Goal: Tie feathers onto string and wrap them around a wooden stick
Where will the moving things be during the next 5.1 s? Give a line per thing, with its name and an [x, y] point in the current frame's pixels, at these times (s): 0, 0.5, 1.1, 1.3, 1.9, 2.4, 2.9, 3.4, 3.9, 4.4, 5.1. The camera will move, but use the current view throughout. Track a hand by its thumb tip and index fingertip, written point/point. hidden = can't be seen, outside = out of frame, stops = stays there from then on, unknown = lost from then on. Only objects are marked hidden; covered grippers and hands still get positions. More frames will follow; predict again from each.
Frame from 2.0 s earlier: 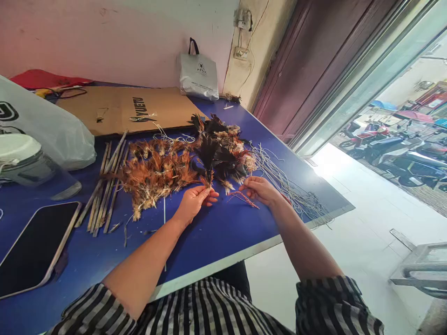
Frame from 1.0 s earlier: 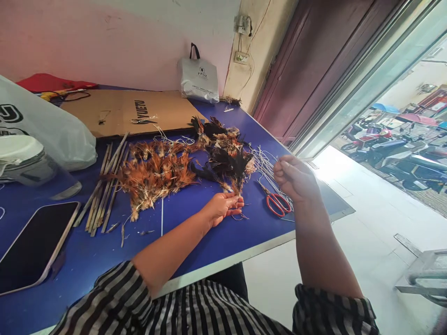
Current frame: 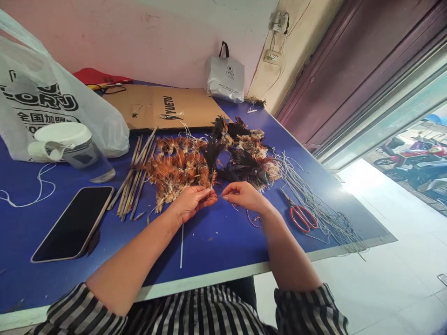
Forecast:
small black feather bundle: [212, 157] [200, 158] [201, 154] [191, 154] [206, 156] [204, 157] [217, 160] [223, 171] [229, 171] [228, 175] [236, 172]
thin piece of string: [218, 195] [212, 197] [217, 189] [220, 183] [214, 190] [220, 192] [217, 195] [219, 199] [218, 196] [216, 195] [213, 195]
left hand: [213, 191]/[214, 193] [210, 187]/[213, 187] [211, 186]/[214, 188] [207, 183]/[210, 185] [215, 190]/[219, 188] [214, 190]/[216, 190] [218, 198]/[222, 201] [218, 202]/[218, 205] [221, 201]/[217, 207] [216, 212]/[214, 220] [213, 194]/[214, 201]
right hand: [224, 198]/[223, 198] [216, 197]/[217, 198] [222, 191]/[223, 195] [233, 180]/[232, 183] [213, 193]/[214, 197] [225, 195]/[223, 196] [224, 197]/[219, 193] [225, 198]/[221, 200] [223, 193]/[223, 196] [219, 199]/[219, 203] [218, 201]/[214, 207]

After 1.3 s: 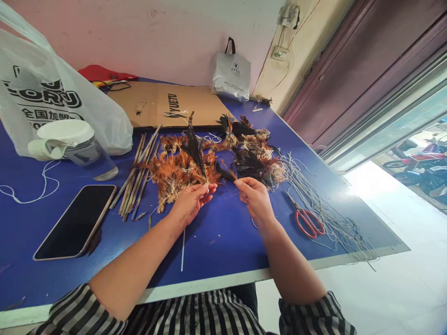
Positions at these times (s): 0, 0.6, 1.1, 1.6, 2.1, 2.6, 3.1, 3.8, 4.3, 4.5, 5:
small black feather bundle: [195, 154] [210, 156] [208, 157] [222, 160] [227, 172] [234, 173] [232, 176] [241, 173] [246, 167] [229, 161] [237, 174]
thin piece of string: [223, 184] [217, 192] [224, 194] [221, 197] [222, 201] [222, 198] [219, 197] [216, 197] [225, 196] [220, 194] [217, 197]
left hand: [210, 185]/[213, 186] [218, 192]/[222, 190] [217, 191]/[220, 191] [222, 200]/[225, 204] [222, 204]/[221, 207] [224, 203]/[220, 209] [218, 214]/[217, 222] [217, 196]/[217, 203] [224, 199]/[227, 205] [221, 195]/[220, 198] [219, 199]/[218, 208]
right hand: [237, 182]/[237, 185] [217, 195]/[218, 199] [228, 197]/[226, 198] [228, 199]/[222, 195] [229, 200]/[224, 202] [226, 196]/[226, 198] [223, 201]/[222, 206] [221, 204]/[217, 209] [228, 193]/[228, 196] [224, 195]/[222, 200] [219, 203]/[219, 208]

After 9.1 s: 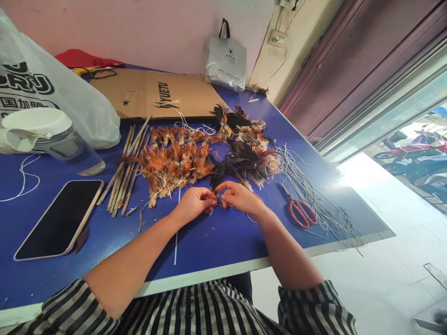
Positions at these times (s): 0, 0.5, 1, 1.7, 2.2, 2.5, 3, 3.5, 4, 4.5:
small black feather bundle: [219, 173] [220, 171] [216, 171] [217, 170] [222, 173] [231, 176] [236, 176] [238, 176] [235, 173] [230, 171]
left hand: [221, 203]/[217, 202] [219, 206]/[217, 207] [216, 199]/[213, 198] [215, 201]/[211, 197] [215, 203]/[214, 202] [213, 199]/[217, 199] [213, 198]/[216, 197] [211, 197]/[213, 200] [207, 196]/[208, 200] [207, 197]/[206, 202]
right hand: [224, 200]/[216, 192] [218, 199]/[210, 191] [219, 199]/[214, 195] [224, 202]/[218, 201] [219, 201]/[211, 197] [219, 199]/[212, 198] [216, 199]/[214, 199] [216, 199]/[213, 196] [226, 196]/[223, 197] [228, 197]/[226, 199]

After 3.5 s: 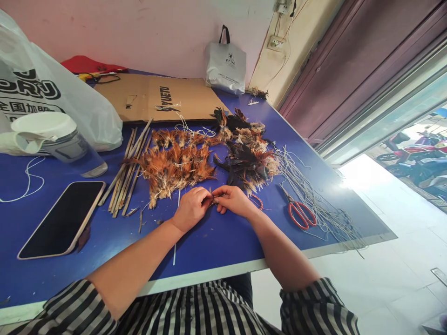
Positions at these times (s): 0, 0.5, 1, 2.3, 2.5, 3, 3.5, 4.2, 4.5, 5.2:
small black feather bundle: [236, 177] [234, 174] [229, 173] [216, 168] [214, 166] [152, 104] [145, 108] [155, 111] [160, 114] [160, 114]
left hand: [210, 199]/[212, 201] [206, 197]/[207, 201] [207, 198]/[205, 203] [211, 196]/[207, 203] [214, 199]/[213, 200] [162, 145]/[158, 151] [156, 135]/[146, 136] [164, 130]/[162, 133] [224, 213]/[220, 217] [236, 205]/[232, 207]
right hand: [216, 200]/[213, 197] [225, 197]/[222, 199] [227, 198]/[225, 200] [210, 195]/[213, 198] [210, 193]/[213, 197] [218, 191]/[217, 187] [218, 193]/[215, 191] [237, 180]/[234, 178] [270, 179]/[268, 178] [247, 183]/[247, 185]

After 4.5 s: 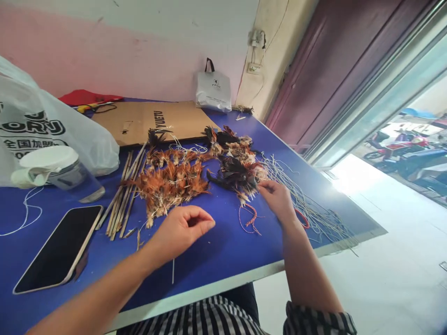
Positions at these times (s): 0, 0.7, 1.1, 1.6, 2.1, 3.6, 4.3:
bunch of long black feathers: [229, 181] [227, 179] [210, 173] [206, 179] [205, 181] [202, 185] [200, 181]
left hand: [215, 224]/[213, 228] [228, 215]/[225, 218] [223, 205]/[222, 205] [214, 210]/[212, 214] [209, 209]/[207, 216] [212, 209]/[213, 212] [205, 207]/[203, 216]
right hand: [258, 187]/[257, 187] [238, 193]/[239, 195] [214, 196]/[217, 199] [209, 203]/[213, 205] [207, 203]/[211, 205] [209, 200]/[215, 205] [207, 205]/[207, 206]

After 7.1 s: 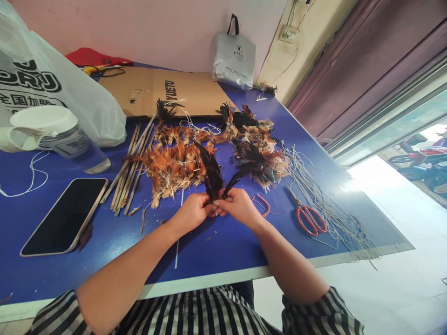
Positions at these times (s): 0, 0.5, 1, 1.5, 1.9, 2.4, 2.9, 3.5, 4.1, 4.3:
bunch of long black feathers: [214, 174] [220, 171] [235, 169] [240, 168] [211, 166] [214, 172] [210, 165] [222, 162] [219, 165] [218, 165]
left hand: [220, 208]/[220, 213] [223, 210]/[213, 217] [223, 209]/[222, 203] [221, 205]/[220, 205] [218, 198]/[213, 205] [221, 200]/[222, 207] [220, 201]/[220, 207] [223, 205]/[224, 215] [221, 202]/[224, 208] [222, 201]/[222, 209]
right hand: [214, 203]/[214, 201] [215, 202]/[215, 204] [218, 202]/[221, 209] [218, 196]/[219, 200] [217, 195]/[219, 186] [220, 194]/[221, 195] [217, 197]/[218, 190] [218, 198]/[225, 200] [216, 196]/[220, 195] [215, 197]/[219, 195]

